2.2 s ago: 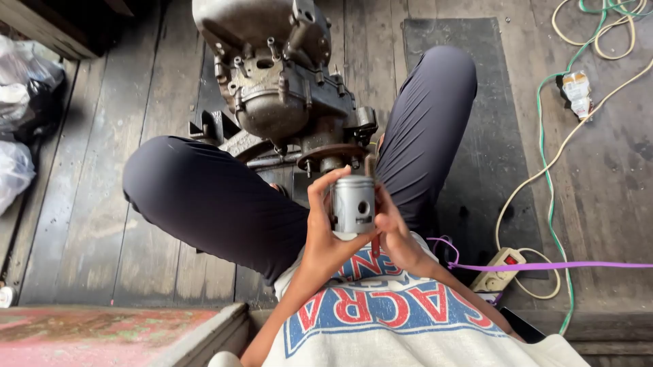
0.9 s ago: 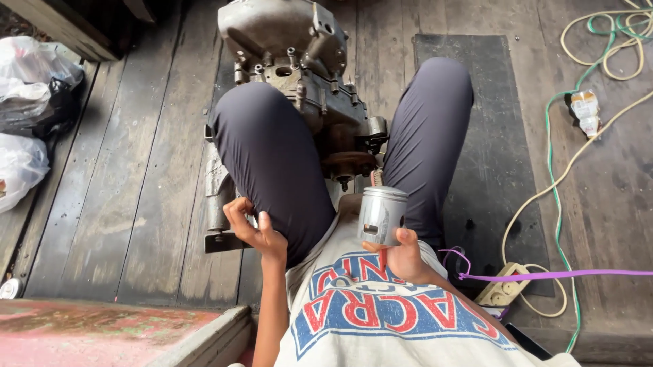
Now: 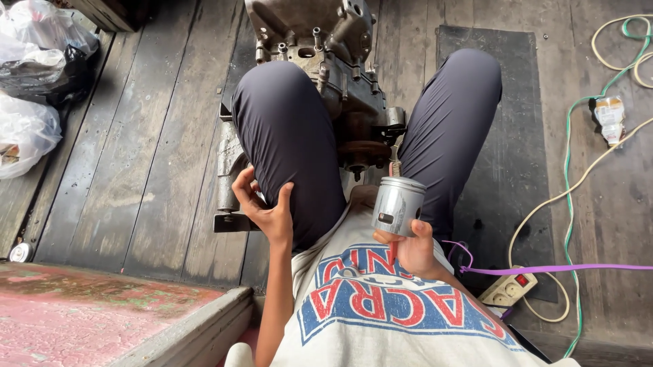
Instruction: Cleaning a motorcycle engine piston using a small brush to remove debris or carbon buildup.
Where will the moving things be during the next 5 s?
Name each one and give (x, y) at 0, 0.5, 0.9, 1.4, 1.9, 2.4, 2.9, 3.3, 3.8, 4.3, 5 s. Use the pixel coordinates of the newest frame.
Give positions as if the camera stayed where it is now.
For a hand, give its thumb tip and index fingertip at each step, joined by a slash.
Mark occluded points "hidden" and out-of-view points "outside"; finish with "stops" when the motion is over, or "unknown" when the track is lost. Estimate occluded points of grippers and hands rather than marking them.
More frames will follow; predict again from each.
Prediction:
silver metal piston: (398, 207) (398, 207) (396, 207) (396, 208) (398, 207) (397, 203) (363, 192) (371, 193) (376, 201) (380, 210) (375, 216)
small red-handled brush: (394, 247) (394, 247) (394, 248) (394, 248) (396, 248) (406, 239) (399, 203) (409, 204) (419, 192) (428, 198) (432, 200)
left hand: (295, 179)/(252, 169) (290, 186)/(258, 194) (296, 192)/(248, 172) (287, 194)/(251, 206) (260, 204)/(251, 199) (416, 245)/(382, 176) (367, 206)/(349, 173) (374, 209)/(355, 170) (384, 227)/(362, 176) (389, 246)/(365, 175) (399, 254)/(372, 184)
right hand: (419, 218)/(390, 233) (422, 217)/(395, 233) (417, 217)/(395, 235) (416, 219)/(392, 234) (417, 217)/(395, 234) (406, 222)/(391, 192) (402, 210)/(388, 205) (411, 206)/(401, 186) (422, 199)/(417, 188) (433, 204)/(431, 196) (437, 202)/(437, 197)

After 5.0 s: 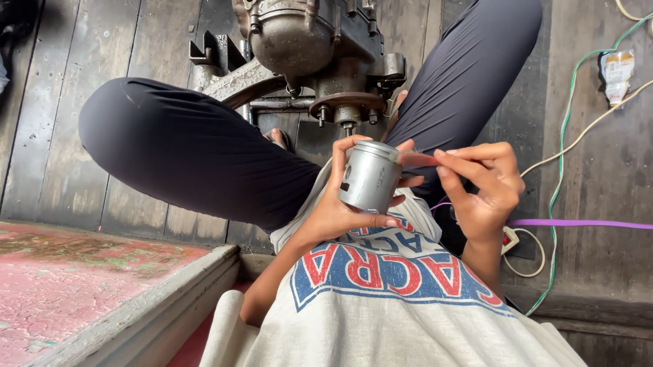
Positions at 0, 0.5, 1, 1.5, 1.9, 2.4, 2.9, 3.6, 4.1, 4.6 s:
small red-handled brush: (434, 161) (406, 196) (406, 190) (431, 159) (423, 160) (408, 193) (415, 184) (408, 189) (416, 164) (418, 163)
right hand: (439, 163)/(439, 157) (413, 193)/(414, 194) (414, 189)/(415, 188) (436, 162)/(439, 154) (427, 167)/(429, 157) (410, 196)/(411, 186) (418, 185)/(417, 178) (413, 189)/(411, 181) (426, 168)/(422, 160) (428, 166)/(424, 158)

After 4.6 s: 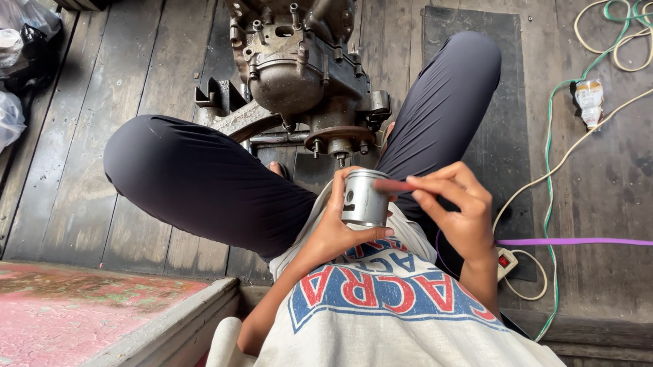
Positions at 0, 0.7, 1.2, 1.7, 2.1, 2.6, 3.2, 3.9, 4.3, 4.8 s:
small red-handled brush: (406, 187) (403, 181) (403, 193) (387, 213) (392, 216) (396, 209) (402, 199) (409, 188) (408, 189) (402, 193)
right hand: (415, 189)/(411, 182) (411, 183)/(414, 183) (409, 197)/(414, 196) (391, 215)/(397, 215) (399, 217)/(404, 216) (405, 211)/(410, 211) (412, 203)/(416, 203) (417, 192)/(420, 191) (418, 193)/(419, 192) (412, 198)/(415, 197)

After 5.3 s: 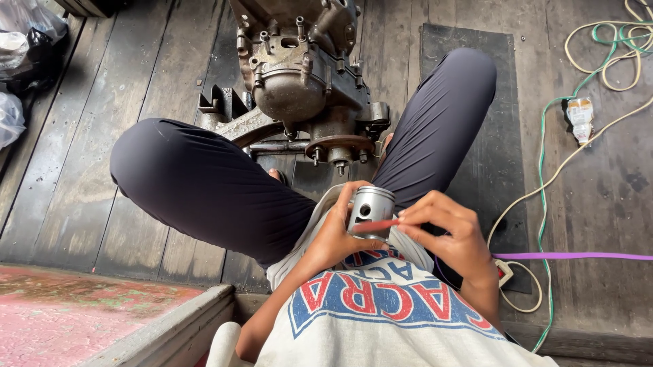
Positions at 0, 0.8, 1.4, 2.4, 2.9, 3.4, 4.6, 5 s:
small red-handled brush: (390, 223) (396, 218) (403, 205) (390, 225) (394, 215) (407, 196) stops
right hand: (399, 225)/(402, 224) (404, 223)/(408, 220) (413, 209)/(416, 209) (400, 226)/(401, 225) (402, 219)/(406, 216) (415, 201)/(417, 200) stops

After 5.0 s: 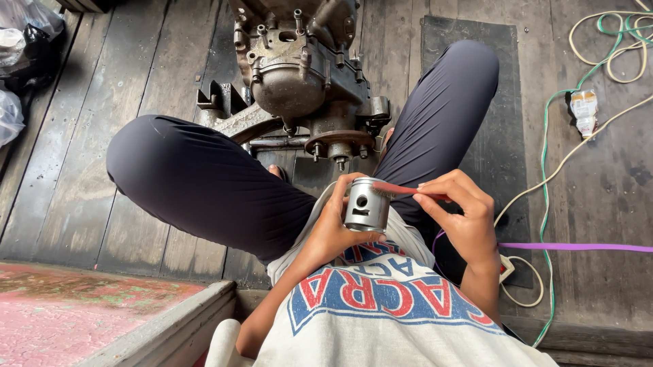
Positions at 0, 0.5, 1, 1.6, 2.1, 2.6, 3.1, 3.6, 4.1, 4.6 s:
small red-handled brush: (408, 191) (396, 208) (392, 218) (409, 193) (401, 208) (394, 218) (399, 204) (407, 193) (403, 193) (389, 212)
right hand: (418, 194)/(418, 193) (402, 211)/(405, 208) (399, 219)/(401, 216) (418, 198)/(419, 194) (409, 212)/(410, 208) (403, 221)/(404, 216) (406, 207)/(408, 204) (414, 196)/(416, 193) (411, 198)/(412, 194) (398, 215)/(398, 211)

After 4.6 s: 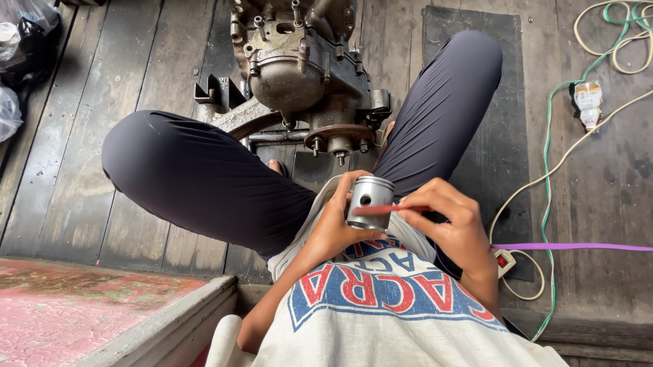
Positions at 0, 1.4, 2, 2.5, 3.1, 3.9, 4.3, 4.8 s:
small red-handled brush: (391, 208) (408, 192) (394, 207) (396, 205) (403, 201) (401, 202) (401, 201) (391, 216)
right hand: (400, 211)/(401, 207) (414, 196)/(416, 192) (402, 210)/(404, 207) (401, 209)/(405, 204) (411, 205)/(414, 201) (411, 206)/(412, 203) (411, 205)/(413, 201) (402, 219)/(403, 214)

